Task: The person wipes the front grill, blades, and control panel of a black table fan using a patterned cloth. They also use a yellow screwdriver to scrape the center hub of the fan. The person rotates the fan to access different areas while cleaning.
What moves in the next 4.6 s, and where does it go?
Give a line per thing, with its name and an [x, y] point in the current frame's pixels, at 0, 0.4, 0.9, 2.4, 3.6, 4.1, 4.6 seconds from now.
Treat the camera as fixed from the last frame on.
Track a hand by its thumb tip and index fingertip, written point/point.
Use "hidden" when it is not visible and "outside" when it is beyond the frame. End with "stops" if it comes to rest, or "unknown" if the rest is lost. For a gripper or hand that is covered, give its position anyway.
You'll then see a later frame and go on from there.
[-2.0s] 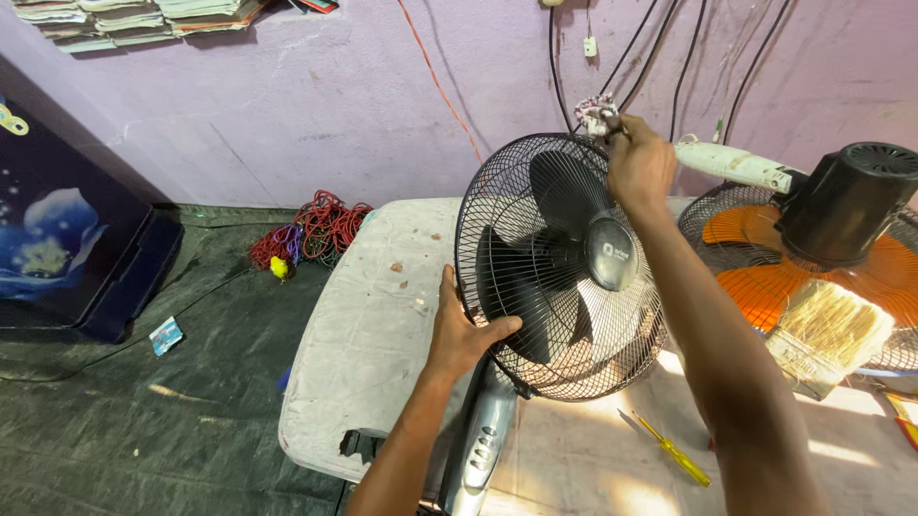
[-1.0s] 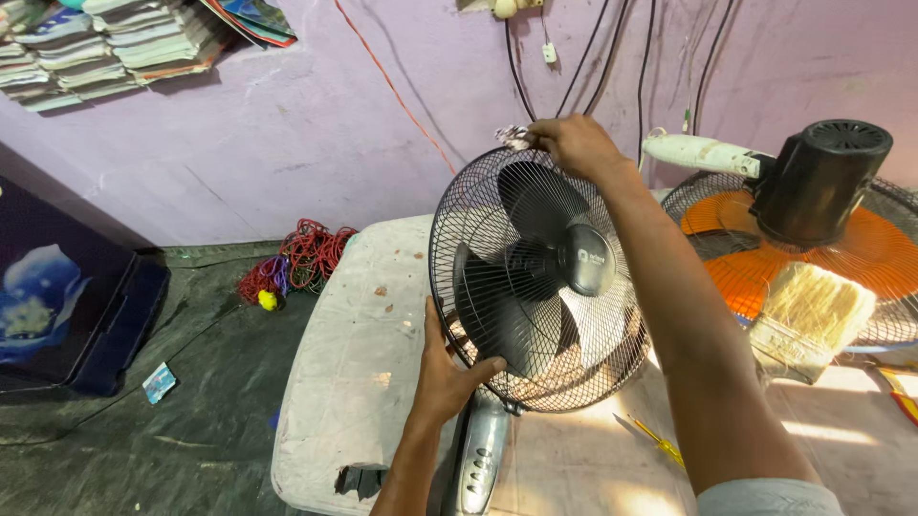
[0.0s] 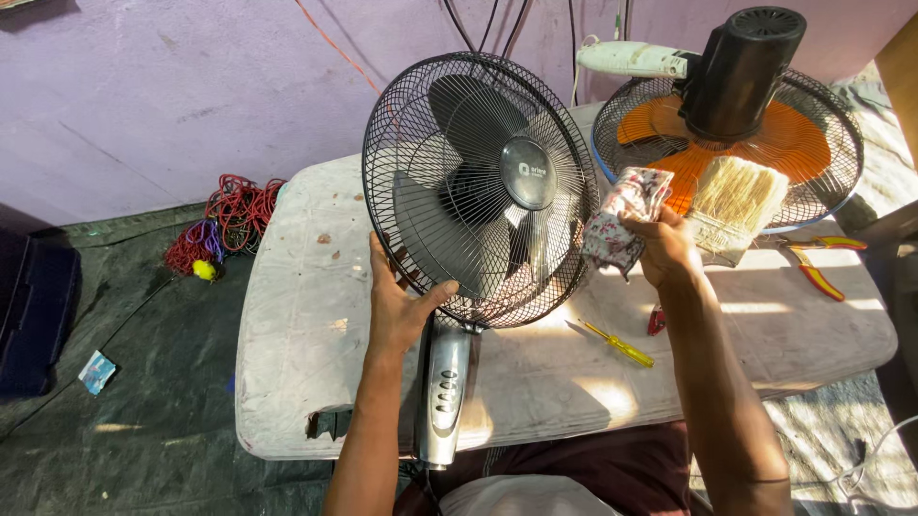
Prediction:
patterned cloth: [625, 218] [596, 218] [531, 286] [443, 348] [419, 318] [410, 301] [420, 295]
left hand: [456, 284]/[376, 231] [453, 283]/[377, 234] [430, 274]/[385, 237] [419, 346]/[400, 297] [436, 401]/[421, 348] [427, 398]/[405, 336] [429, 418]/[406, 341]
right hand: [631, 211]/[632, 196] [611, 228]/[609, 217] [541, 298]/[544, 266] [469, 360]/[464, 344] [440, 366]/[442, 321] [412, 344]/[430, 300] [438, 336]/[442, 302]

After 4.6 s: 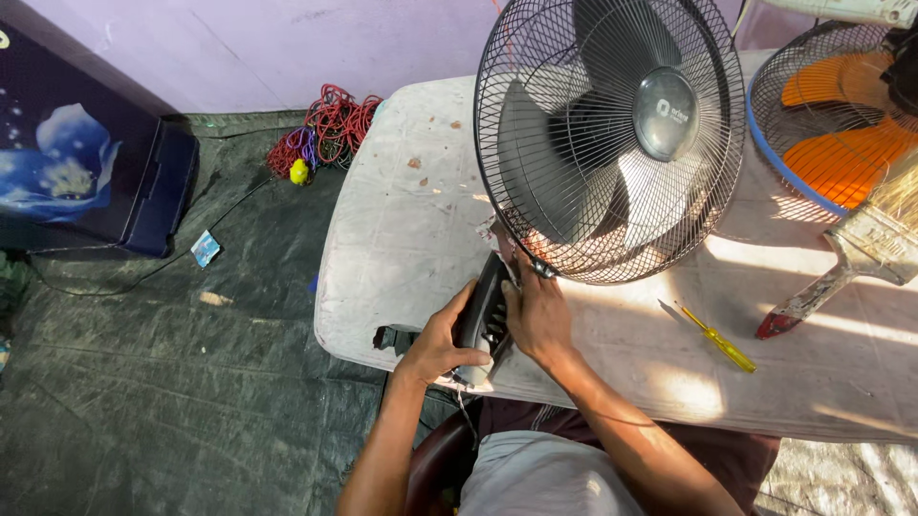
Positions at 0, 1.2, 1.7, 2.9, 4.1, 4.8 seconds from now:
black table fan: [605, 140] [608, 132] [604, 137] [598, 146] [598, 143] [586, 151]
patterned cloth: [501, 241] [489, 291] [498, 276] [711, 184] [589, 147] [716, 127]
left hand: [489, 366]/[478, 285] [476, 359]/[478, 299] [477, 365]/[477, 287] [571, 91]/[494, 5] [568, 97]/[491, 13] [559, 91]/outside
right hand: [511, 287]/[522, 253] [539, 332]/[512, 309] [537, 320]/[516, 292] [725, 225]/[723, 207] [614, 184]/[610, 158] [736, 151]/[729, 144]

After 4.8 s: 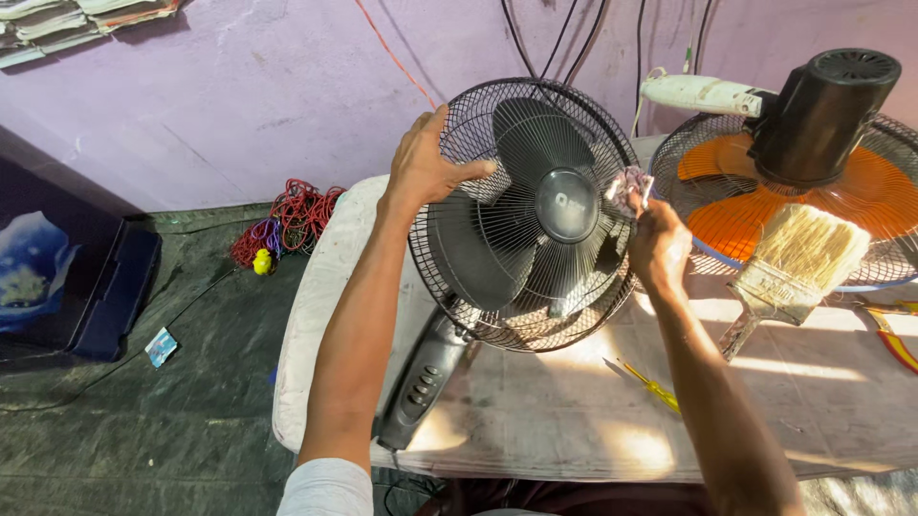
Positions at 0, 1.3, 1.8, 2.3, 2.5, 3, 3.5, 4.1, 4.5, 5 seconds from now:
black table fan: [524, 218] [496, 216] stops
patterned cloth: [630, 192] [521, 214] [510, 172] [550, 106] [576, 198] [582, 229] [586, 282] [595, 310] [550, 300] [513, 296]
left hand: [494, 171]/[438, 101] [475, 110]/[423, 96] stops
right hand: [649, 211]/[642, 205] [548, 207]/[530, 199] [530, 169]/[507, 160] [592, 117]/[559, 100] [622, 201]/[598, 183] [623, 240]/[602, 220] [609, 297]/[591, 276] [624, 320]/[610, 296] [573, 313]/[548, 300] [539, 312]/[522, 296]

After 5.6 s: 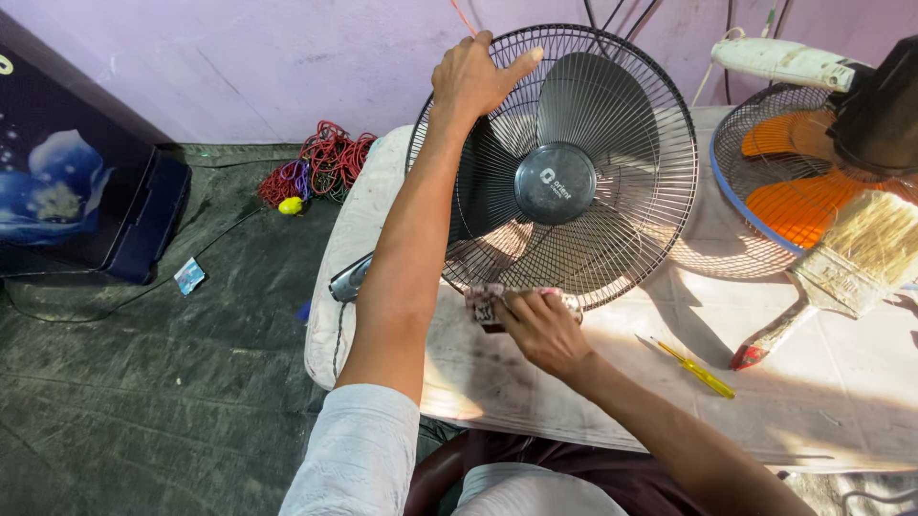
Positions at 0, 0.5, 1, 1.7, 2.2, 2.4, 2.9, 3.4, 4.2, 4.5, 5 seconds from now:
patterned cloth: [498, 305] [474, 286] [527, 196] [566, 187] [519, 188] [560, 205] [543, 38] [719, 65] [678, 219] [642, 251] [658, 268]
left hand: [540, 61]/[485, 36] [541, 62]/[484, 40] [542, 67]/[485, 46] [544, 67]/[486, 52] [542, 62]/[485, 50] [540, 61]/[484, 49] [537, 61]/[482, 45] [536, 63]/[482, 50] [631, 246]/[640, 211] [601, 277]/[609, 242] [611, 305]/[607, 272]
right hand: [517, 305]/[498, 286] [497, 293]/[486, 273] [556, 210]/[532, 191] [592, 223]/[572, 189] [548, 209]/[525, 189] [586, 212]/[566, 193] [573, 45]/[556, 26] [713, 81]/[712, 57] [686, 216]/[695, 191] [709, 220]/[692, 209] [651, 262]/[658, 245]

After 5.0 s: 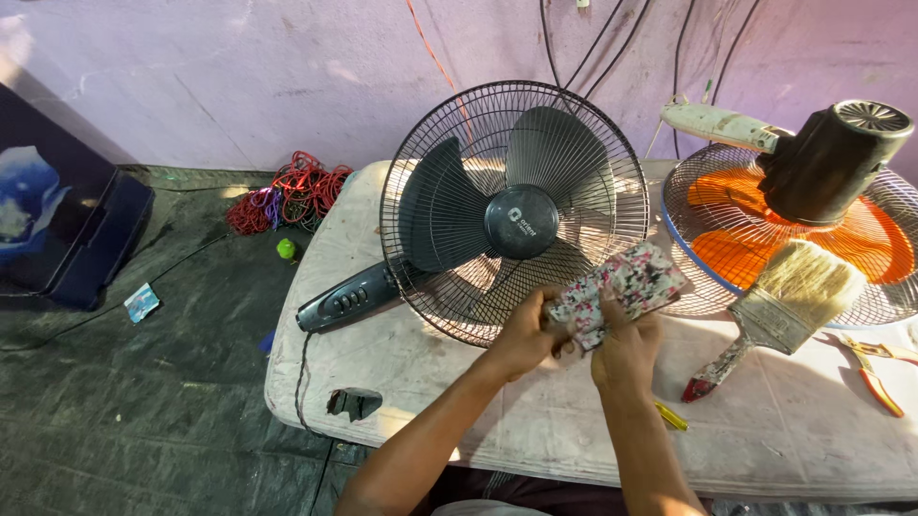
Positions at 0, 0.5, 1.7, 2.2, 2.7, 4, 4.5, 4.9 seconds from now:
patterned cloth: [614, 294] [464, 183] [551, 254] [617, 191] [668, 261] [602, 106] [448, 164] [458, 92]
left hand: [572, 328]/[568, 297] [537, 366]/[528, 343] [495, 330]/[486, 317] [510, 316]/[493, 280] [512, 309]/[495, 276] [507, 312]/[490, 275] [503, 317]/[483, 282] [506, 320]/[484, 281]
right hand: [608, 287]/[613, 272] [489, 213]/[478, 196] [596, 260]/[571, 250] [651, 194]/[632, 189] [692, 257]/[671, 243] [625, 97]/[603, 90] [469, 158]/[453, 144] [483, 76]/[482, 82]

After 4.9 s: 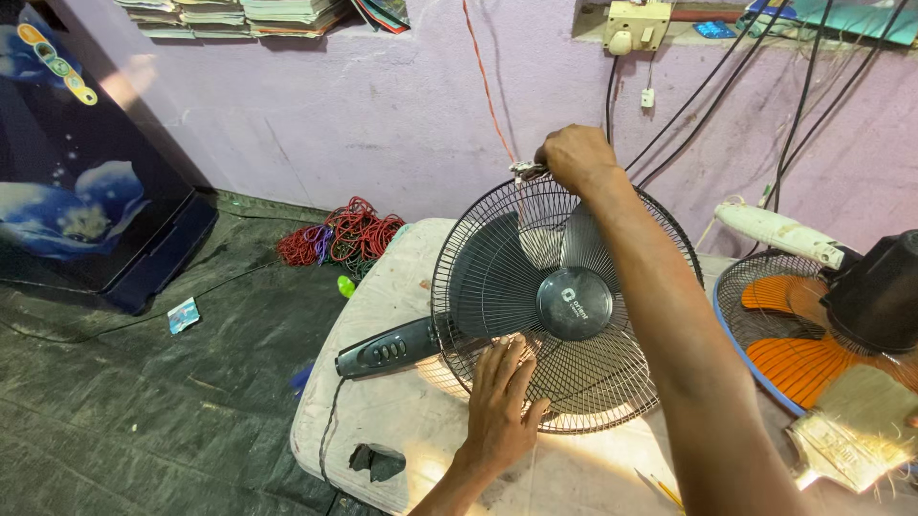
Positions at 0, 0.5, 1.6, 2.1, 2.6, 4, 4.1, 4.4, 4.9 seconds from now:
patterned cloth: [526, 171] [540, 265] [465, 208] [456, 243] [532, 278] [716, 343] [689, 347] [663, 379] [610, 344]
right hand: [552, 160]/[550, 164] [574, 272]/[548, 248] [479, 221]/[489, 214] [471, 247]/[473, 234] [560, 290]/[540, 273] [715, 354]/[716, 326] [698, 359]/[692, 339] [670, 396]/[674, 381] [647, 371]/[628, 351]

